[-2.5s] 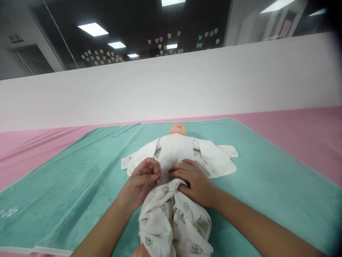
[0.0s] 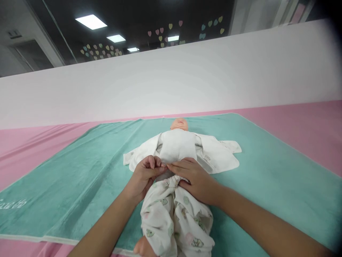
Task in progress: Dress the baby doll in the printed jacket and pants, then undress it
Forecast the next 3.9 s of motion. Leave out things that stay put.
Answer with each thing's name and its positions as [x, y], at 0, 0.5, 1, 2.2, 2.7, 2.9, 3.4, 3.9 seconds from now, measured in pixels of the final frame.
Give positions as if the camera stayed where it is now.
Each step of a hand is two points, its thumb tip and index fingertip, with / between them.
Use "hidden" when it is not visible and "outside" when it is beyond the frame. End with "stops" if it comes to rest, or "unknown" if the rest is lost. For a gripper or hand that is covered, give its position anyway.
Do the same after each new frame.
white printed baby pants: [175, 216] [175, 215] [176, 216] [175, 209] [175, 209] [174, 209] [175, 201] [173, 194]
left hand: [165, 169]/[152, 170] [160, 174]/[154, 165] [158, 180]/[152, 168] [160, 167]/[168, 161] [166, 165]/[165, 147] [166, 165]/[166, 145] [166, 159]/[167, 153] [166, 149]/[165, 149]
right hand: [179, 180]/[164, 165] [178, 180]/[166, 164] [178, 180]/[168, 170] [175, 174]/[171, 155] [175, 173]/[170, 153] [176, 174]/[171, 155] [181, 167]/[181, 150] [185, 169]/[182, 148]

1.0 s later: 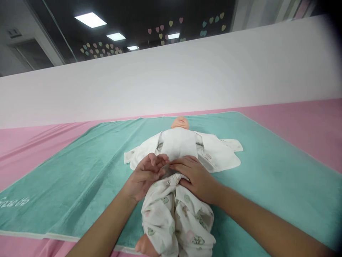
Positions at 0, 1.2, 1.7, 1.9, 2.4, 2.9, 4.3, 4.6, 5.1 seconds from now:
white printed baby pants: [177, 214] [176, 208] [176, 207] [175, 207] [176, 199] [174, 192] [178, 190] [179, 192] [181, 190]
left hand: [159, 178]/[153, 166] [161, 166]/[169, 159] [167, 163]/[166, 146] [166, 163]/[167, 144] [167, 158]/[168, 152] [167, 148]/[166, 148] [162, 162]/[165, 160] [164, 165]/[166, 163] [164, 159]/[161, 155]
right hand: [179, 178]/[169, 168] [176, 172]/[172, 153] [176, 172]/[171, 152] [177, 173]/[172, 153] [182, 166]/[182, 149] [187, 168]/[183, 147] [198, 157]/[194, 138] [198, 164]/[196, 138] [200, 154]/[195, 140]

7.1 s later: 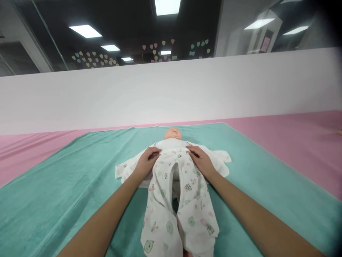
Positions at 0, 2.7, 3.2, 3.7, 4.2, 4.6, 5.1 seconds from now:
right hand: [190, 152]/[187, 150] [187, 159]/[186, 159] [187, 159]/[188, 159] [189, 159]/[189, 159] [188, 160]/[186, 161] [188, 159]/[187, 161] [192, 160]/[191, 162]

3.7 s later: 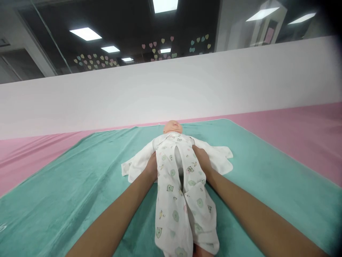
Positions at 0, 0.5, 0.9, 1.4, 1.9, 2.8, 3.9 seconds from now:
white printed baby pants: [183, 188] [182, 186] [181, 187] [181, 186] [179, 188] [176, 187] [172, 189]

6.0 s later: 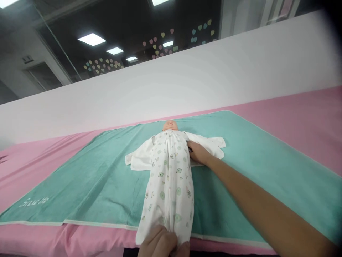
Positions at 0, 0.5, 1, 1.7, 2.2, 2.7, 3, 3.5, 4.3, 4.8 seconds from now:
white printed baby jacket: [172, 148] [172, 148] [172, 148] [170, 150] [168, 149] [166, 148] [167, 148] [169, 145] [163, 146] [163, 147]
right hand: [188, 151]/[185, 150] [188, 151]/[185, 149] [193, 145]/[194, 134] [208, 136]/[215, 144] [204, 138]/[209, 142] [170, 163]/[163, 159] [165, 170]/[157, 159] [169, 168]/[160, 155] [167, 166]/[161, 147] [166, 166]/[161, 148]

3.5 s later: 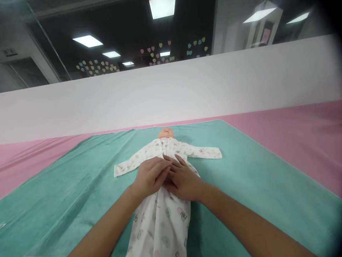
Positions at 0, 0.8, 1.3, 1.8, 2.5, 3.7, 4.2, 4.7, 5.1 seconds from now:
white printed baby jacket: [166, 156] [158, 157] [158, 157] [160, 157] [156, 156] stops
left hand: [163, 162]/[167, 161] [143, 158]/[146, 157] [144, 160]/[140, 150] [145, 159]/[144, 152] [154, 162]/[159, 158] [154, 161]/[159, 162] [155, 162]/[159, 162] [155, 162]/[158, 162] [157, 163]/[161, 163]
right hand: [165, 184]/[155, 167] [162, 180]/[156, 159] [161, 180]/[156, 159] [162, 180]/[156, 159] [161, 184]/[151, 174] [164, 183]/[152, 175] [164, 183]/[153, 175] [164, 183]/[153, 175] [170, 166]/[161, 163]

